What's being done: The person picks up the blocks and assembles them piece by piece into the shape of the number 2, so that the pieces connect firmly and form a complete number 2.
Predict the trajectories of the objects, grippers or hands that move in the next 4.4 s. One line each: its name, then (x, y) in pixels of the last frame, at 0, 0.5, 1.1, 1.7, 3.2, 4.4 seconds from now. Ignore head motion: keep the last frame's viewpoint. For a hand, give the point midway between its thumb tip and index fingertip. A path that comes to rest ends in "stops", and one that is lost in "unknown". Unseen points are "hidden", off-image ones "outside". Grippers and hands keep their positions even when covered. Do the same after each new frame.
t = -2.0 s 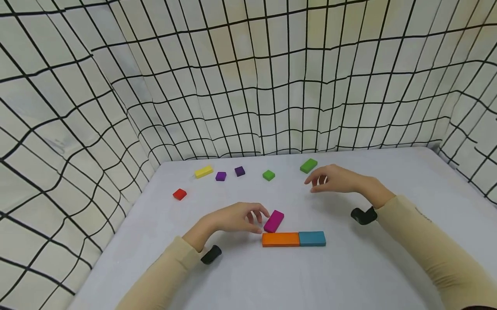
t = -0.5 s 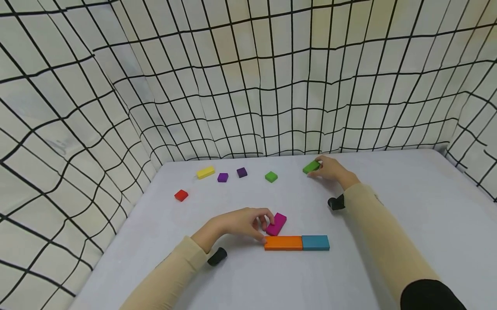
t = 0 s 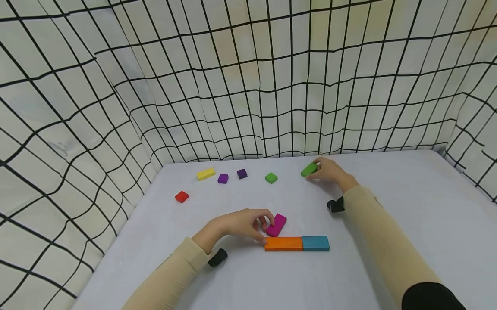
long green block: (309, 170) (308, 171) (309, 175) (306, 181) (294, 197) (289, 205)
right hand: (301, 170) (300, 171) (300, 175) (297, 181) (284, 198) (279, 206)

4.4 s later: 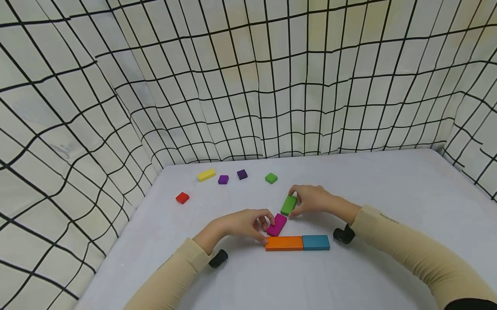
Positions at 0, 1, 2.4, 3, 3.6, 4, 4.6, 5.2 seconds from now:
right hand: (279, 206) (278, 207) (277, 206) (280, 184) (276, 177) (269, 175) (264, 176) (264, 178)

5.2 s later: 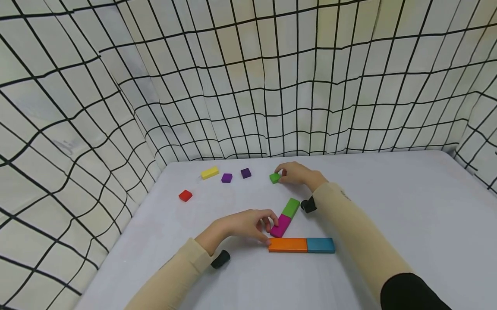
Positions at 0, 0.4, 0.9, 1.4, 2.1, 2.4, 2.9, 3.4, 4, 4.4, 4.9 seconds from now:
small green square block: (275, 177) (277, 179) (283, 178) (287, 180) (293, 185) (295, 186) (297, 191) stops
right hand: (268, 177) (270, 178) (275, 179) (280, 182) (286, 185) (287, 187) (291, 193) stops

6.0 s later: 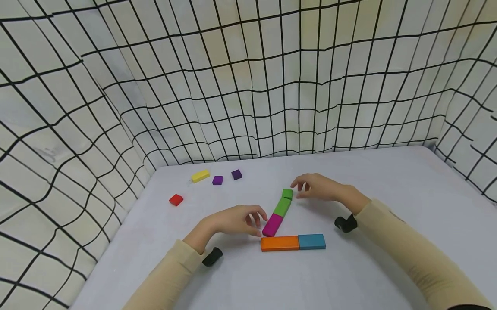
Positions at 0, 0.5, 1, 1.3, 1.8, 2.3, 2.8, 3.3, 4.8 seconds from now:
dark purple square block: (237, 174) (237, 174) (237, 174) (237, 174) (237, 174) (237, 174) (238, 174) (239, 174) (269, 174)
left hand: (254, 227) (237, 201) (235, 188) (234, 182) (227, 171) (227, 171) (227, 173) (229, 174) (258, 174)
right hand: (284, 193) (287, 204) (284, 223) (281, 229) (279, 229) (280, 230) (280, 231) (280, 230) (278, 227)

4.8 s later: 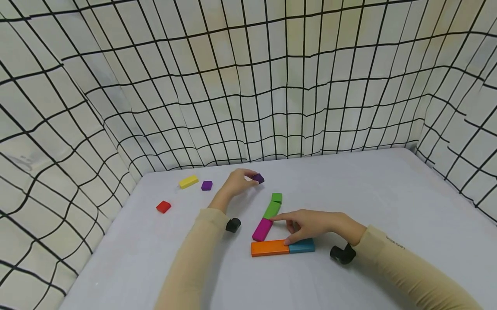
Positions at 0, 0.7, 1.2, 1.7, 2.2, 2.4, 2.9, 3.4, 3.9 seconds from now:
dark purple square block: (259, 178) (266, 180) (270, 182) (273, 185) (274, 185) stops
left hand: (248, 178) (256, 180) (260, 181) (262, 184) (264, 185) stops

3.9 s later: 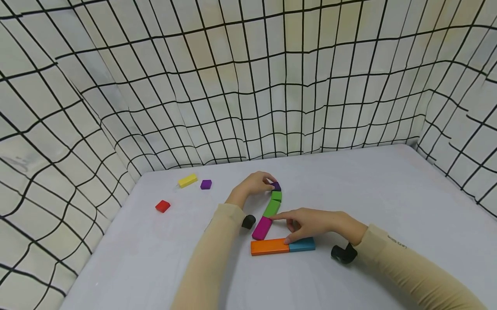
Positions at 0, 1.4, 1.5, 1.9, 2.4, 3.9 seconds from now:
left hand: (265, 185) (259, 180) (257, 178) (249, 174) (227, 173) (197, 183)

